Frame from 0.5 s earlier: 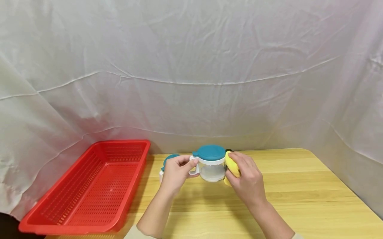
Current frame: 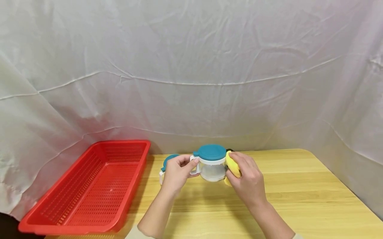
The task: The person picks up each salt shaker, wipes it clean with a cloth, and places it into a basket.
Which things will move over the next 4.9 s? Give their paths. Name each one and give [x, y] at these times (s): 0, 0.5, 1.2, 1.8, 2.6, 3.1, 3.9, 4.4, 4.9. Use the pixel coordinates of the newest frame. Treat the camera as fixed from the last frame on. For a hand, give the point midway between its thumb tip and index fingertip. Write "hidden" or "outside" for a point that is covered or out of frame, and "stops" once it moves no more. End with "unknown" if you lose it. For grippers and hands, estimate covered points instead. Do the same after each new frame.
clear salt shaker with teal lid: [212, 163] [211, 163] [201, 153] [205, 156] [203, 154] [203, 154] [205, 156] stops
yellow cloth with black trim: [232, 167] [232, 167] [218, 175] [224, 170] [215, 176] [216, 177] [222, 174] [207, 187] [219, 175]
left hand: [200, 159] [199, 159] [190, 152] [194, 155] [192, 154] [192, 154] [194, 155] stops
right hand: [231, 162] [231, 162] [216, 171] [222, 166] [214, 173] [214, 173] [220, 168] [206, 181] [218, 170]

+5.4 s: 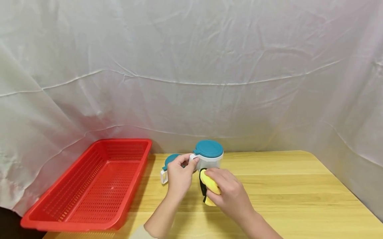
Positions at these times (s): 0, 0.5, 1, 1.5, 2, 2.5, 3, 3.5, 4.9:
clear salt shaker with teal lid: [209, 157] [211, 157] [212, 157] [210, 155] [209, 156] [206, 154] [208, 154] [204, 152] [219, 167]
yellow cloth with black trim: [209, 186] [213, 181] [212, 181] [208, 186] [226, 170] [218, 176] [209, 186] [221, 175] [241, 162]
left hand: [199, 157] [202, 159] [203, 159] [201, 157] [199, 157] [195, 155] [197, 155] [193, 153] [210, 163]
right hand: [209, 180] [213, 175] [212, 175] [208, 179] [226, 164] [218, 171] [209, 179] [221, 168] [241, 157]

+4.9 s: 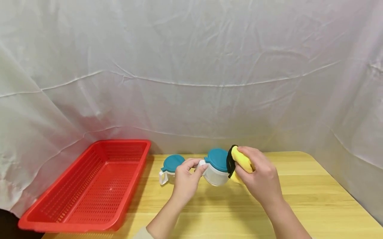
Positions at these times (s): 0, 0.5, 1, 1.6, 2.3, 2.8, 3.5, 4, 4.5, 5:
clear salt shaker with teal lid: [217, 167] [222, 179] [223, 178] [216, 168] [206, 158] [208, 157] [209, 157] [207, 155] [210, 157] [211, 158]
yellow cloth with black trim: [239, 163] [230, 167] [242, 161] [242, 161] [221, 171] [215, 177] [232, 167] [217, 179] [232, 168] [238, 165]
left hand: [208, 163] [218, 172] [212, 169] [202, 160] [196, 155] [198, 157] [197, 155] stops
right hand: [239, 157] [230, 162] [243, 156] [242, 157] [218, 172] [212, 176] [231, 161] [216, 172] [231, 161] [237, 158]

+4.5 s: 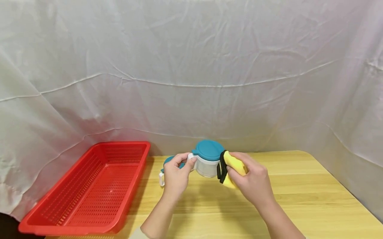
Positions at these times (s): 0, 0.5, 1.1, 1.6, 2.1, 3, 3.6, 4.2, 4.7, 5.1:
yellow cloth with black trim: [231, 168] [237, 165] [224, 173] [209, 186] [210, 184] [228, 169] [217, 177] [231, 168] [229, 169] [227, 172]
right hand: [230, 161] [236, 159] [223, 167] [208, 179] [210, 177] [228, 163] [216, 171] [231, 163] [229, 164] [226, 166]

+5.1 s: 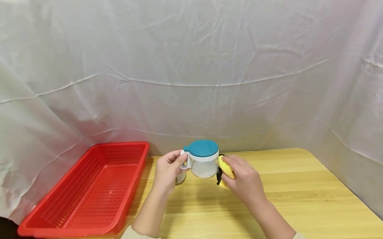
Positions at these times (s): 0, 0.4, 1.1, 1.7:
clear salt shaker with teal lid: [203, 159] [207, 162] [206, 163] [208, 168]

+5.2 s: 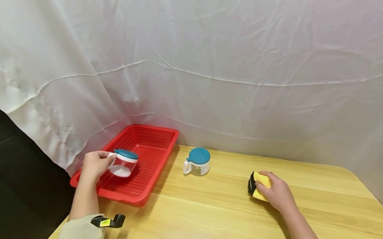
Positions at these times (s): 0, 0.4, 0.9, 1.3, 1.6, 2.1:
left hand: [115, 156] [112, 160] [108, 174] [109, 175] [114, 154] [155, 144]

